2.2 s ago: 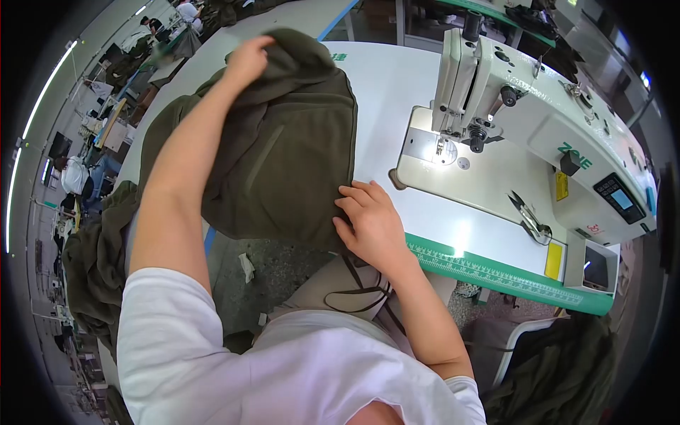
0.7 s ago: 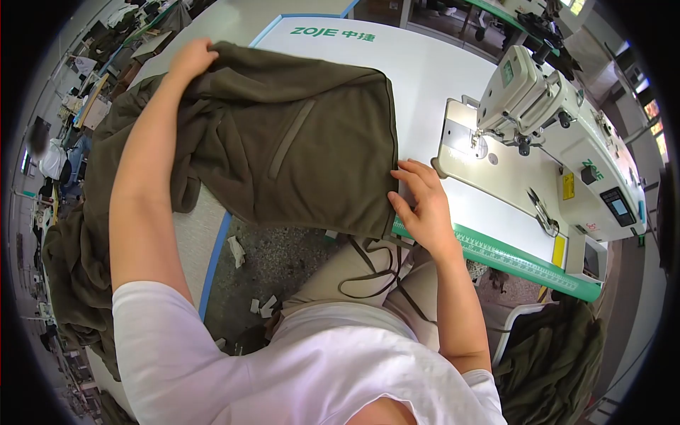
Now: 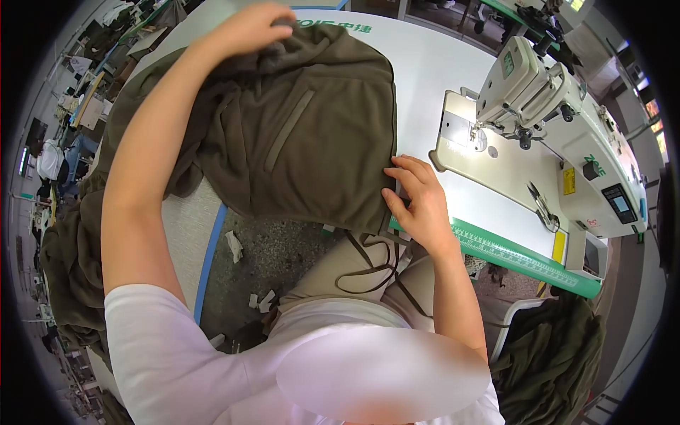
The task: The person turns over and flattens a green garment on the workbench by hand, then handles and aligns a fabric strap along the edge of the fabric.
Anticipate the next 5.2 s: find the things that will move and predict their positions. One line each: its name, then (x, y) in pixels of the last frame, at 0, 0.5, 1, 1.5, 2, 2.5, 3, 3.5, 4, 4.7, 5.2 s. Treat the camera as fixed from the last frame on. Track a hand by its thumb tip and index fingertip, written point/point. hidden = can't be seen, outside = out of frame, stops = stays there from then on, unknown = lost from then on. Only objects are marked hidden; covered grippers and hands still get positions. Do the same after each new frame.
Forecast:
olive green fleece jacket: (260, 133) (262, 126) (271, 133) (267, 140) (246, 132) (227, 117) (273, 132) (271, 121) (267, 146) (243, 140) (242, 168)
left hand: (282, 29)/(287, 13) (218, 116)/(219, 102) (232, 170)/(232, 159) (236, 181)/(236, 170) (110, 112)/(100, 119) (187, 132)/(184, 104) (220, 198)/(222, 181) (250, 163)/(262, 142) (194, 158)/(226, 147) (206, 165)/(237, 150) (190, 160)/(221, 146)
right hand: (390, 191)/(392, 171) (395, 188)/(394, 169) (406, 192)/(399, 178) (402, 233)/(382, 213) (409, 230)/(392, 210) (418, 230)/(400, 195) (413, 201)/(405, 167) (361, 105)/(360, 81) (345, 295)/(341, 285) (236, 220)/(236, 188) (310, 261)/(282, 205)

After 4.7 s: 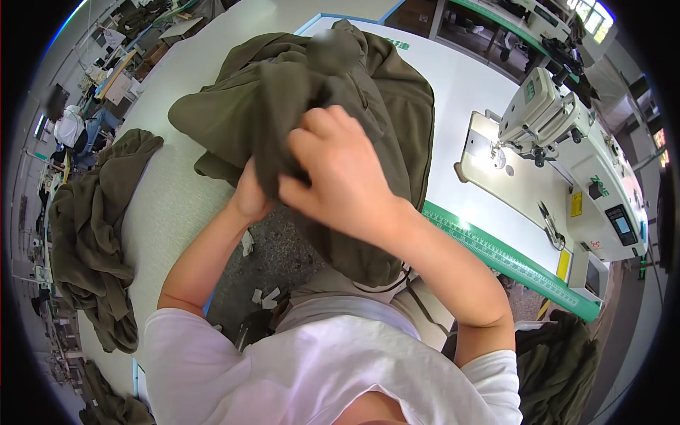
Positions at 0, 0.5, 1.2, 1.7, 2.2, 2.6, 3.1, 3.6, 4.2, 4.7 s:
olive green fleece jacket: (303, 122) (300, 146) (325, 148) (369, 150) (386, 158) (237, 109) (321, 147) (314, 153) (353, 166) (340, 146)
left hand: (258, 142)/(288, 133) (242, 134)/(273, 128) (305, 208)/(311, 212) (279, 177)/(287, 177) (253, 129)/(269, 120) outside (352, 96)/(350, 72) (316, 126)/(330, 98) (458, 148)/(462, 131) (449, 152)/(456, 125)
right hand: (289, 190)/(297, 160) (353, 237)/(341, 179) (427, 161)/(425, 140) (532, 157)/(540, 135) (548, 183)/(568, 153) (397, 196)/(384, 160) (396, 252)/(408, 228) (405, 227)/(411, 224) (429, 240)/(427, 230) (402, 272)/(403, 273)

